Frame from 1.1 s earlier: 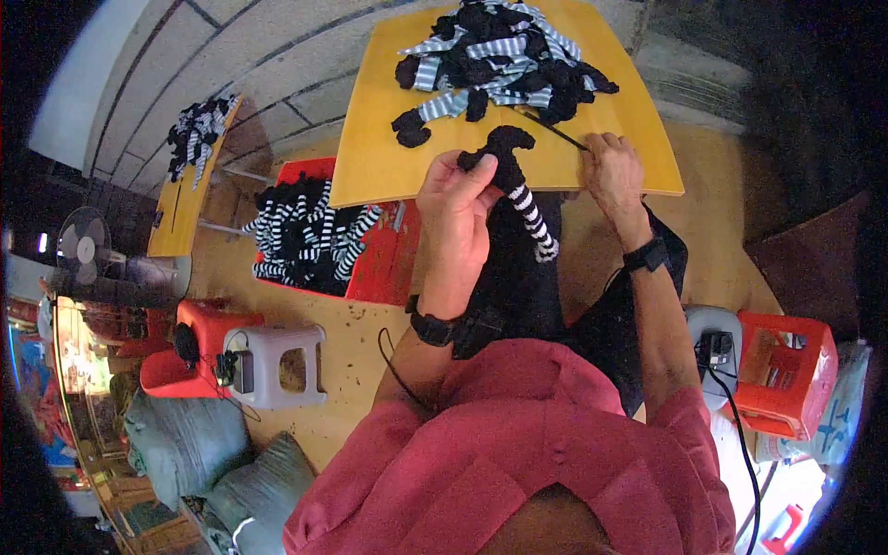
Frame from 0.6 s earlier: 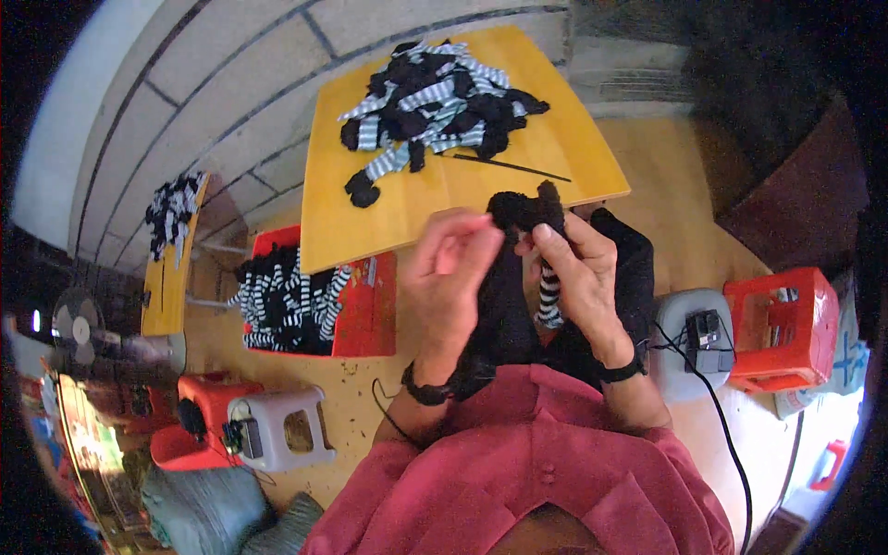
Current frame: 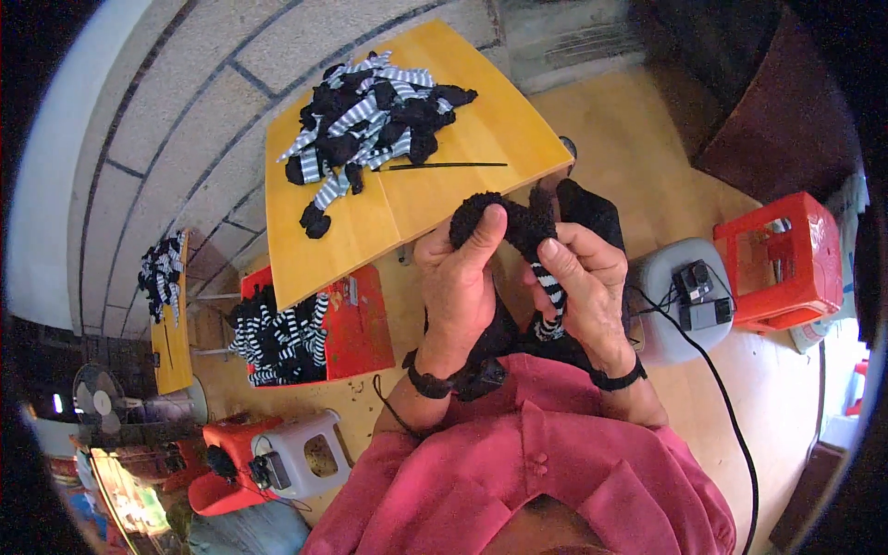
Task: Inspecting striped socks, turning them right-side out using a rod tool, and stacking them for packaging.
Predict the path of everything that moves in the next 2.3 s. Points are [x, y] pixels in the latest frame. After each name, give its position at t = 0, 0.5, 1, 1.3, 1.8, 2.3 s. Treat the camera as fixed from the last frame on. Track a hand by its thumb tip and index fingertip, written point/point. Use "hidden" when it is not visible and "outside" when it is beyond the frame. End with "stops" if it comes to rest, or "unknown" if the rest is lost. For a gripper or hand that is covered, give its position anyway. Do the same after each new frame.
black and white striped sock: [527, 239] [529, 234] [429, 240] [474, 253] [496, 262] [530, 250]
left hand: [493, 210]/[501, 209] [541, 220]/[543, 215] [433, 203]/[456, 215] [495, 242]/[500, 249] [522, 258]/[518, 283] [548, 271]/[551, 282]
right hand: [548, 244]/[531, 244] [548, 260]/[539, 255] [522, 271]/[512, 268] [527, 224]/[516, 212] [555, 209]/[537, 218] [538, 231]/[521, 232]

